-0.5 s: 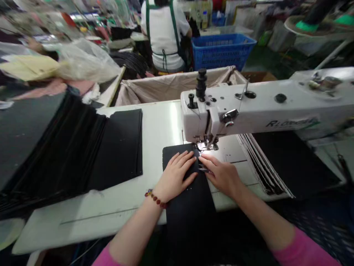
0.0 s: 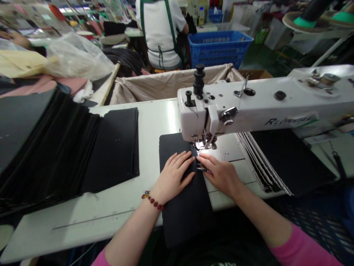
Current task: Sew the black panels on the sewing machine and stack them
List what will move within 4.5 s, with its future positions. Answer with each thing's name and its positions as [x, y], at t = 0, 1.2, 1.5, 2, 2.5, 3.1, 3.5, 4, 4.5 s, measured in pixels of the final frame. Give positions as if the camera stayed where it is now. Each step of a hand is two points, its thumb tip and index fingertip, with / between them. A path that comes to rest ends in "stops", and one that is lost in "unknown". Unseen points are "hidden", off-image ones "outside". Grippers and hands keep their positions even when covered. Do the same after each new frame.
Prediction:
black panel with beige backing: [184, 179] [177, 141] [175, 135] [173, 128] stops
left hand: [193, 174]/[196, 159] [190, 170]/[194, 158] [190, 169]/[193, 157] [190, 166]/[191, 150] [191, 165]/[191, 149] [191, 165]/[190, 148] [191, 165]/[190, 149] [191, 166]/[190, 150] [192, 166]/[186, 146]

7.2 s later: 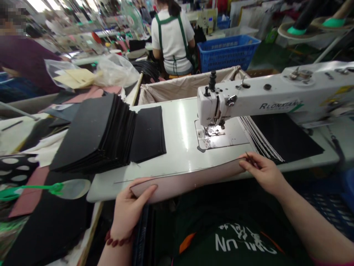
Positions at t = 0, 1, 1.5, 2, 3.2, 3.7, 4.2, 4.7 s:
black panel with beige backing: [189, 182] [206, 197] [39, 64] [84, 123] [116, 110] stops
black panel with beige backing: [286, 136] [286, 136] [286, 136] [286, 136] [199, 178] [202, 170] stops
small thread snips: [251, 159] [258, 161] [292, 166] [294, 166] [214, 146] stops
left hand: [153, 187]/[151, 181] [158, 187]/[153, 181] [45, 128]/[51, 112] [103, 146]/[105, 136] [204, 154]/[205, 141] [207, 148]/[207, 136] unknown
right hand: [241, 163]/[238, 161] [249, 167]/[244, 164] [276, 165]/[271, 151] [290, 168]/[279, 159] [215, 146]/[209, 138] stops

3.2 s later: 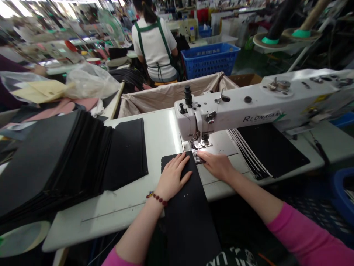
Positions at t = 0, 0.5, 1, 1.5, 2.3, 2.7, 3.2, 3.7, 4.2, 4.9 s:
black panel with beige backing: [188, 201] [191, 189] [190, 188] [189, 188] [186, 173] [183, 160] [178, 144] [174, 136] [172, 130] [174, 137]
left hand: [191, 172]/[191, 157] [194, 165]/[193, 151] unknown

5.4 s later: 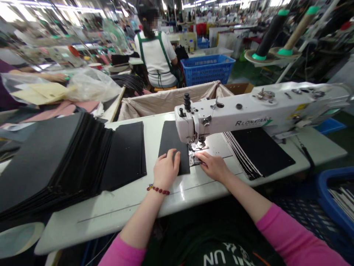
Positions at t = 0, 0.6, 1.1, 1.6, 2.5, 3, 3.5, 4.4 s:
black panel with beige backing: [173, 145] [163, 197] [164, 194] [163, 194] [179, 212] [159, 202] [56, 129] [46, 147]
small thread snips: [200, 163] [202, 174] [234, 187] [218, 200] [231, 176] [235, 179] [269, 181] [259, 190]
left hand: [181, 156]/[178, 150] [166, 230]/[179, 199] [214, 200]/[216, 197] [212, 200]/[213, 202] [117, 223]/[118, 214] [67, 234]/[74, 215] [26, 178]/[36, 161] [172, 175]/[176, 163]
right hand: [202, 164]/[195, 155] [204, 176]/[196, 171] [229, 190]/[227, 187] [219, 203]/[222, 205] [225, 182]/[223, 180] [229, 182]/[223, 177] [260, 178]/[258, 160] [248, 188]/[244, 184]

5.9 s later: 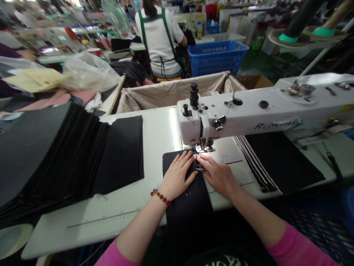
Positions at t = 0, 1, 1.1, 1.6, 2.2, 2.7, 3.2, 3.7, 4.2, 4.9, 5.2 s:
black panel with beige backing: [188, 196] [188, 194] [188, 193] [187, 188] [184, 176] [181, 161] [177, 143] [174, 137] [173, 133] stops
left hand: [196, 173]/[198, 156] [196, 171]/[197, 156] [196, 171]/[197, 156] [194, 171]/[196, 159] [193, 171]/[196, 159] [192, 171]/[195, 159] [191, 170]/[195, 158] [190, 167]/[193, 156] [191, 166]/[192, 151] stops

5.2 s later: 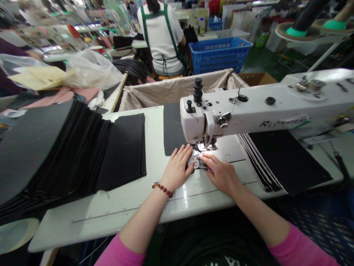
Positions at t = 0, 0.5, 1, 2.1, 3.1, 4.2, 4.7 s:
black panel with beige backing: [175, 130] [175, 131] [174, 134] [172, 201] [173, 202] [185, 257] hidden
small thread snips: [205, 168] [205, 168] [206, 167] [242, 210] [232, 207] [256, 194] [281, 205]
left hand: [194, 163]/[195, 148] [194, 164]/[194, 150] [191, 158]/[185, 145] [220, 214]/[220, 215] [217, 212]/[216, 214] [105, 235]/[114, 221] unknown
right hand: [209, 170]/[200, 157] [209, 170]/[200, 157] [209, 170]/[201, 158] [238, 214]/[237, 209] [227, 214]/[225, 199] [242, 200]/[238, 197] [266, 204]/[257, 181]

